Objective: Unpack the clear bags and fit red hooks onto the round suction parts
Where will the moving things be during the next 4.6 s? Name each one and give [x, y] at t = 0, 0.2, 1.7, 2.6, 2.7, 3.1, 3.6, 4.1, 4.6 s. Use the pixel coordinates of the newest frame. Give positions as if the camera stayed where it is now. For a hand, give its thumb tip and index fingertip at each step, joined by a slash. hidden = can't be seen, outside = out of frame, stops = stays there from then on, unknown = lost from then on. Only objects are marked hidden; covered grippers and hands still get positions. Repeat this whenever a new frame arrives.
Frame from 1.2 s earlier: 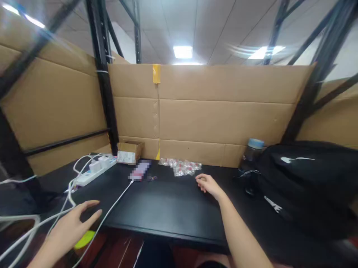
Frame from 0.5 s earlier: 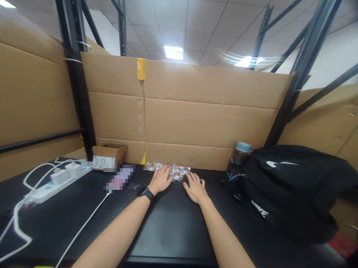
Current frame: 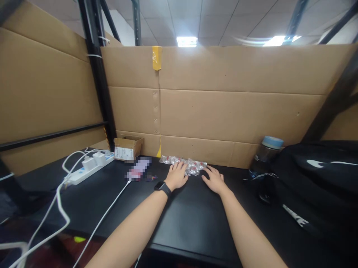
clear plastic bag: [193, 170] [193, 170] [192, 181] [194, 167] [195, 166] [195, 164] [157, 156] [156, 158] [155, 158]
left hand: [187, 176]/[188, 165] [185, 176]/[187, 165] [194, 185]/[195, 177] [187, 167]/[186, 158] [186, 168]/[186, 158] [194, 172]/[198, 170] [159, 164]/[163, 161] [165, 167]/[161, 164] [163, 166]/[159, 163]
right hand: [203, 176]/[202, 169] [203, 176]/[202, 170] [196, 171]/[193, 173] [201, 168]/[204, 162] [202, 168]/[206, 162] [200, 167]/[204, 163] [196, 174]/[196, 173] [190, 194]/[188, 184] [191, 194]/[185, 182]

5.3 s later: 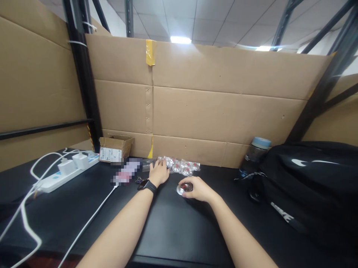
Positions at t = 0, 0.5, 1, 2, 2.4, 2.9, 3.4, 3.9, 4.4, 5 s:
clear plastic bag: [148, 165] [147, 161] [152, 157] [151, 160] stops
round clear suction cup: [185, 188] [186, 188] [185, 184] [201, 177] [207, 177] hidden hidden hidden hidden hidden
round clear suction cup: hidden hidden hidden [188, 189] [188, 188] [188, 182] [194, 177] [207, 179] [208, 179] [211, 180]
small red hook: hidden hidden hidden [182, 191] [182, 189] [178, 186] [174, 182] [171, 179] [171, 178] [165, 179]
left hand: [168, 169]/[166, 160] [160, 168]/[155, 168] [156, 165]/[154, 161] [183, 188]/[183, 187] [178, 188]/[178, 188] [184, 185]/[185, 184] [188, 177]/[188, 179] [166, 178]/[167, 177] [172, 179]/[175, 178] [149, 182]/[157, 175]
right hand: [185, 196]/[179, 187] [185, 196]/[180, 188] [184, 192]/[180, 182] [201, 185]/[196, 176] [205, 182]/[203, 176] [188, 191]/[185, 178] [189, 185]/[189, 172] [206, 185]/[207, 177] [206, 182]/[206, 179] [198, 179]/[195, 174]

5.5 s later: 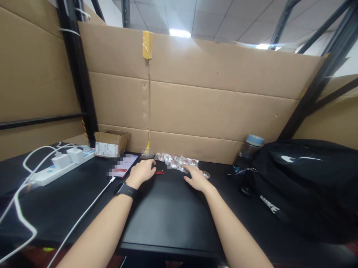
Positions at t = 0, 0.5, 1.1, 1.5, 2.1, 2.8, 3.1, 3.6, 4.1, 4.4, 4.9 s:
clear plastic bag: [178, 165] [178, 165] [181, 175] [180, 177] [181, 177] [179, 165] [179, 168] [179, 167] [176, 161] [147, 152] [147, 154]
left hand: [155, 168]/[155, 165] [157, 172]/[163, 165] [167, 175]/[173, 170] [176, 178]/[176, 174] [180, 179]/[181, 178] [175, 166]/[176, 165] [174, 168]/[175, 169] [169, 168]/[172, 163] [173, 166]/[176, 167] [145, 153]/[149, 151] [145, 159]/[150, 153]
right hand: [186, 178]/[182, 166] [184, 176]/[182, 166] [183, 174]/[182, 170] [180, 171]/[182, 173] [184, 166]/[185, 169] [184, 169]/[185, 165] [182, 170]/[183, 168] [185, 168]/[186, 168] [186, 165]/[186, 165] [185, 167]/[185, 167] [179, 188]/[178, 178]

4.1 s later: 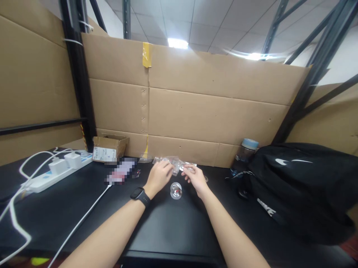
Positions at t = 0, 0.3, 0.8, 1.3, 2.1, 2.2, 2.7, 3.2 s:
clear plastic bag: [174, 165] [145, 156] [145, 158] stops
round clear suction cup: [176, 191] [176, 191] [176, 190] [181, 187] [181, 174] [182, 173] [202, 176] [202, 175]
small red hook: hidden hidden hidden hidden [175, 176] [174, 175] [161, 176] hidden
left hand: [171, 170]/[174, 170] [143, 158]/[147, 155] [143, 163]/[148, 157] [160, 170]/[167, 169] [178, 177]/[177, 179] [174, 173]/[173, 175] [157, 176]/[159, 176] [171, 181]/[178, 175]
right hand: [183, 169]/[184, 169] [183, 171]/[183, 171] [177, 192]/[176, 182] [181, 191]/[178, 186] [177, 177]/[179, 174] [178, 177]/[180, 173] [201, 178]/[202, 173] [201, 177]/[198, 172]

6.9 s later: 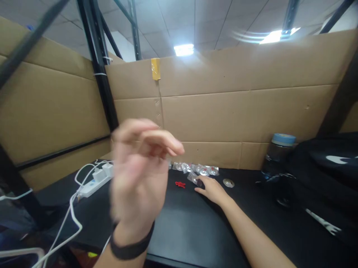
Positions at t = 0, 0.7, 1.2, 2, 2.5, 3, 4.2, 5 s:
clear plastic bag: [194, 178] [204, 183] [205, 180] [200, 176] [204, 168] [172, 158] [165, 164] [165, 164]
left hand: [167, 153]/[175, 145] [200, 179]/[202, 175] [201, 188]/[200, 184] [199, 178]/[192, 175] [202, 188]/[206, 178] [175, 166]/[180, 163] [193, 182]/[197, 182] [192, 181]/[195, 181]
right hand: [197, 188]/[196, 181] [204, 175]/[202, 179] [208, 171]/[204, 174] [204, 177]/[206, 165] [205, 175]/[208, 174] [205, 176]/[203, 175] [201, 192]/[202, 185] [200, 184]/[202, 179]

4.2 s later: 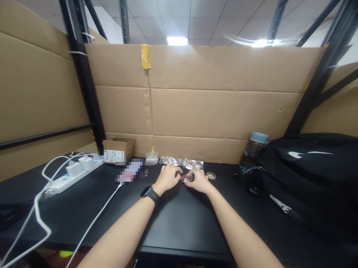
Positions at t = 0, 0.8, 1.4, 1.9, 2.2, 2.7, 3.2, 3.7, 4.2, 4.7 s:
round clear suction cup: [187, 178] [189, 174] [189, 170] [190, 173] [191, 172] [195, 168] [207, 173] [211, 174] stops
small red hook: hidden hidden hidden hidden [185, 174] [179, 173] [167, 176] hidden hidden hidden
left hand: [178, 175]/[182, 175] [178, 174]/[181, 174] [185, 172]/[185, 171] [185, 174]/[188, 174] [185, 176]/[188, 175] [179, 172]/[180, 174] [164, 174]/[165, 176] [182, 185]/[188, 182] [184, 185]/[190, 184] [183, 186]/[185, 185]
right hand: [186, 184]/[187, 177] [185, 176]/[187, 172] [185, 175]/[186, 166] [183, 176]/[182, 169] [183, 180]/[187, 166] [189, 171]/[190, 165] [205, 176]/[206, 173] [209, 174]/[209, 174] [210, 174]/[208, 172] [187, 188]/[183, 182]

